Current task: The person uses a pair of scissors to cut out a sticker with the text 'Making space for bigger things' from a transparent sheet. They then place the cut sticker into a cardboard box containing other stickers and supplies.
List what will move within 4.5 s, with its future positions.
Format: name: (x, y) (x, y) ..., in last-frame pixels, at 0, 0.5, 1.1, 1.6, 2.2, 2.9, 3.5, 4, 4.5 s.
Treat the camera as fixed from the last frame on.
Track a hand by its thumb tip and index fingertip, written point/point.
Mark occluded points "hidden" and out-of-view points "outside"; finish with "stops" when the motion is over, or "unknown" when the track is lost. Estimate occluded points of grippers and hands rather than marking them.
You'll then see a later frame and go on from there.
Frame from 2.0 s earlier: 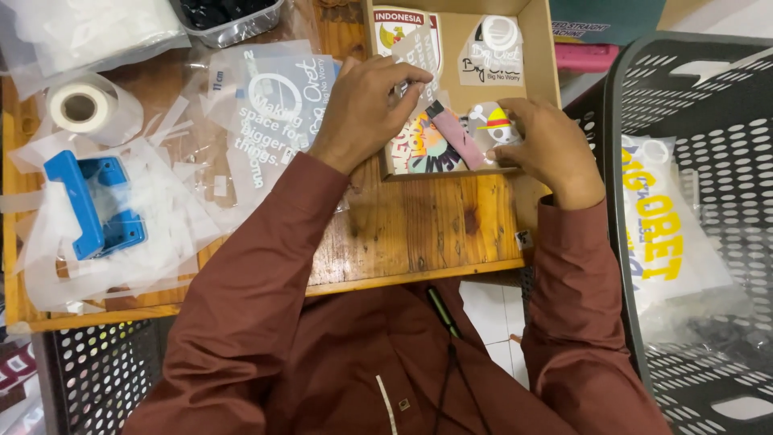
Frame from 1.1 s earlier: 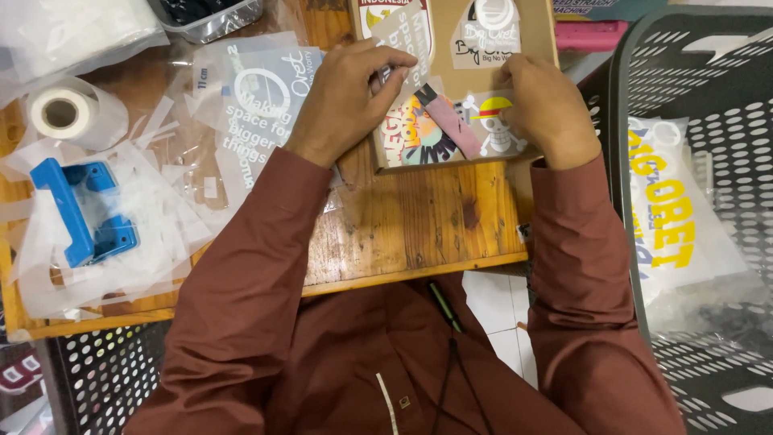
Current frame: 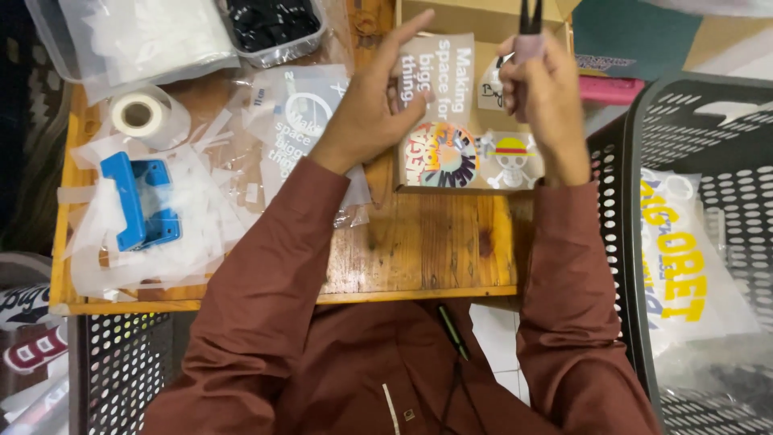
pink-handled thread snips: (529, 46) (515, 68) (521, 65) (497, 77) (512, 73) (506, 77) (494, 81) (455, 100) (371, 96)
translucent 'Making space for bigger things' sticker: (436, 76) (443, 81) (449, 75) (429, 67) (453, 54) (443, 50) (431, 58) (396, 92) (330, 121)
translucent 'Making space for bigger things' sticker: (290, 143) (290, 143) (290, 143) (290, 143) (284, 135) (275, 126) (286, 81) (291, 75) (306, 9)
left hand: (432, 92)/(424, 13) (437, 88)/(426, 22) (454, 103)/(453, 83) (441, 84)/(443, 66) (347, 137)/(315, 109) (265, 129)/(274, 125) (245, 93)/(262, 82) (249, 86)/(266, 75) (275, 53)/(291, 39)
right hand: (510, 66)/(506, 55) (478, 66)/(490, 75) (489, 65)/(497, 76) (472, 72)/(480, 89) (481, 69)/(491, 79) (475, 71)/(483, 82) (464, 75)/(472, 85) (424, 100)/(440, 121) (357, 113)/(374, 128)

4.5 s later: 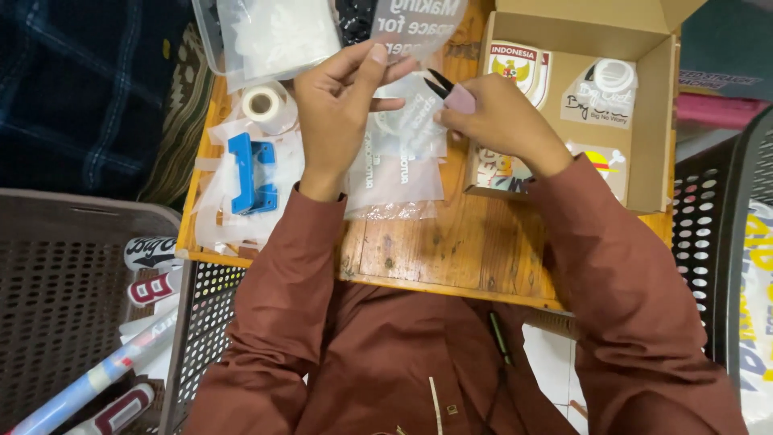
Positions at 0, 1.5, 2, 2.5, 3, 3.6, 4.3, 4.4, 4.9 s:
pink-handled thread snips: (457, 98) (531, 89) (544, 79) (484, 116) stops
translucent 'Making space for bigger things' sticker: (417, 118) hidden hidden (420, 136) hidden hidden hidden hidden hidden
translucent 'Making space for bigger things' sticker: (413, 19) (457, 94) (461, 73) (433, 38) (445, 48) stops
left hand: (383, 56)/(396, 44) (471, 87)/(465, 94) (473, 89)/(471, 89) (446, 63)/(444, 67) (454, 71)/(453, 71) (455, 73)/(454, 80) (461, 77)/(451, 98) stops
right hand: (440, 114)/(454, 129) (488, 91)/(509, 95) (515, 71)/(516, 82) (495, 85)/(469, 100) (488, 90)/(461, 107) (489, 92)/(460, 109) (490, 92)/(469, 113) (492, 92)/(468, 112) (491, 93)/(463, 109)

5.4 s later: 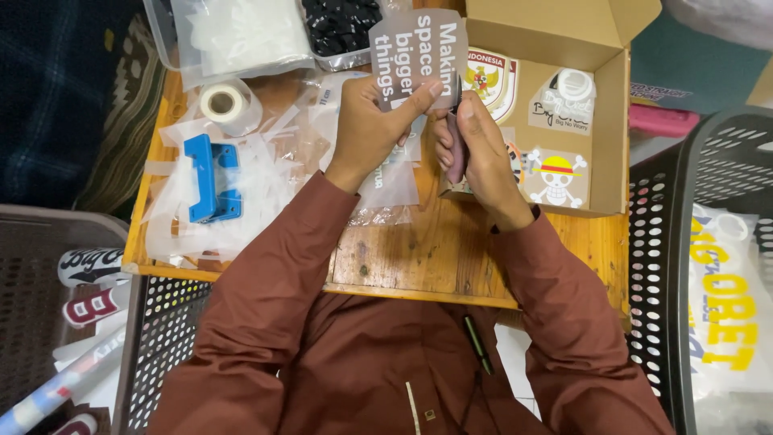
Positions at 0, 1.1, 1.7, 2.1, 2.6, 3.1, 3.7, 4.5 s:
pink-handled thread snips: (454, 128) (457, 126) (463, 124) (464, 125) (468, 127) (467, 125) (474, 125) (484, 117)
translucent 'Making space for bigger things' sticker: (417, 59) (420, 65) (427, 73) (427, 75) (430, 78) (429, 76) (436, 85) (447, 98)
left hand: (435, 85)/(431, 103) (439, 91)/(436, 104) (443, 100)/(431, 119) (445, 103)/(434, 121) (448, 105)/(432, 129) (432, 89)/(414, 127) (442, 98)/(444, 110) (452, 111)/(448, 134)
right hand: (464, 103)/(438, 120) (466, 101)/(449, 119) (473, 99)/(448, 110) (474, 99)/(453, 113) (475, 99)/(450, 101) (473, 98)/(451, 108) (481, 95)/(455, 101) (492, 92)/(460, 101)

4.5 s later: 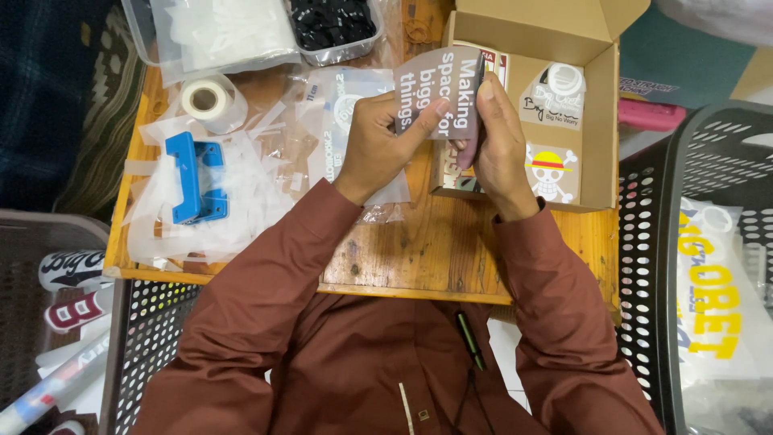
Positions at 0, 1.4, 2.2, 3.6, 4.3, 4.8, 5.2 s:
pink-handled thread snips: (475, 112) (483, 115) (239, 145) (247, 151) (249, 132) (257, 141) (257, 146)
translucent 'Making space for bigger things' sticker: (437, 93) (377, 44) (413, 73) (418, 76) (417, 80) stops
left hand: (443, 107)/(439, 129) (388, 57)/(395, 88) (414, 81)/(407, 102) (420, 85)/(408, 109) (423, 88)/(399, 116) stops
right hand: (483, 87)/(450, 96) (487, 94)/(469, 115) (232, 155)/(250, 137) (244, 163)/(251, 146) (234, 144)/(265, 142) (222, 177)/(229, 143) (256, 156)/(253, 143)

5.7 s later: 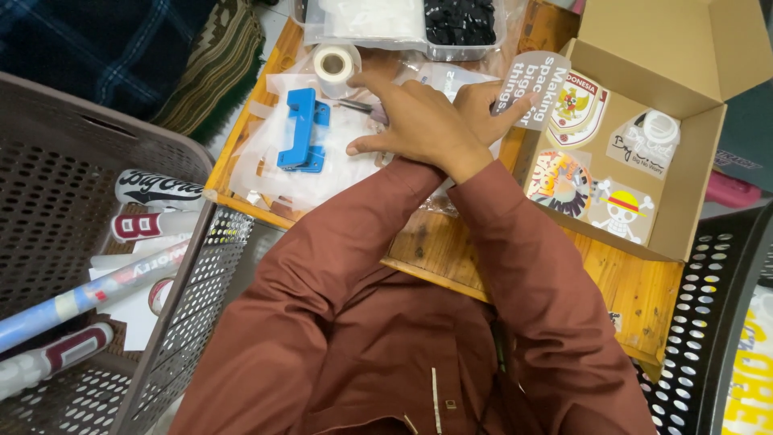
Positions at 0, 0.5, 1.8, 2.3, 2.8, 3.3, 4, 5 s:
pink-handled thread snips: (374, 112) (540, 73) (642, 108) (638, 110) (657, 104) (644, 108) (615, 114) (600, 116)
translucent 'Making space for bigger things' sticker: (531, 89) (561, 57) (567, 101) (563, 102) (565, 97) (565, 97) (538, 70) (543, 92)
left hand: (536, 97)/(504, 119) (527, 84)/(514, 95) (534, 75)/(524, 124) (558, 105)/(549, 116) (555, 101)/(556, 101) (555, 99)/(559, 95) (544, 89)/(533, 90) (557, 106)/(550, 90)
right hand: (350, 153)/(353, 84) (509, 63)/(503, 49) (608, 94)/(606, 102) (606, 94)/(602, 101) (641, 81)/(618, 92) (621, 88)/(605, 100) (646, 86)/(581, 97) (617, 92)/(589, 129)

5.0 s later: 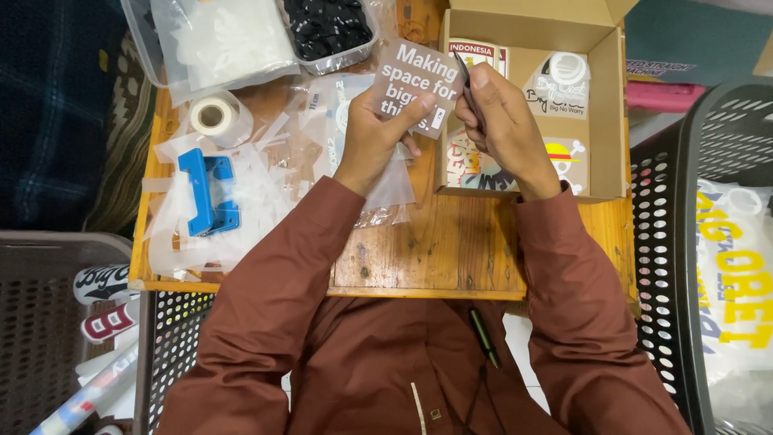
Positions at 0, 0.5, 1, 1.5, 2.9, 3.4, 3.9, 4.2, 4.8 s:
pink-handled thread snips: (472, 99) (471, 99) (471, 100) (494, 84) (482, 94) (477, 99) stops
translucent 'Making space for bigger things' sticker: (417, 88) (417, 90) (417, 90) (386, 73) (422, 100) (428, 115) (429, 120) stops
left hand: (431, 100)/(426, 83) (432, 102)/(427, 85) (431, 102)/(426, 86) (403, 86)/(391, 63) (425, 96)/(403, 124) (437, 112)/(439, 108) (439, 115)/(442, 112) (440, 116)/(442, 114) (439, 119)/(440, 118)
right hand: (476, 73)/(471, 113) (474, 76)/(467, 107) (475, 76)/(461, 107) (505, 56)/(476, 84) (488, 68)/(461, 90) (479, 77)/(496, 117) (475, 79)/(493, 119) (475, 82)/(497, 117) (474, 85)/(500, 123)

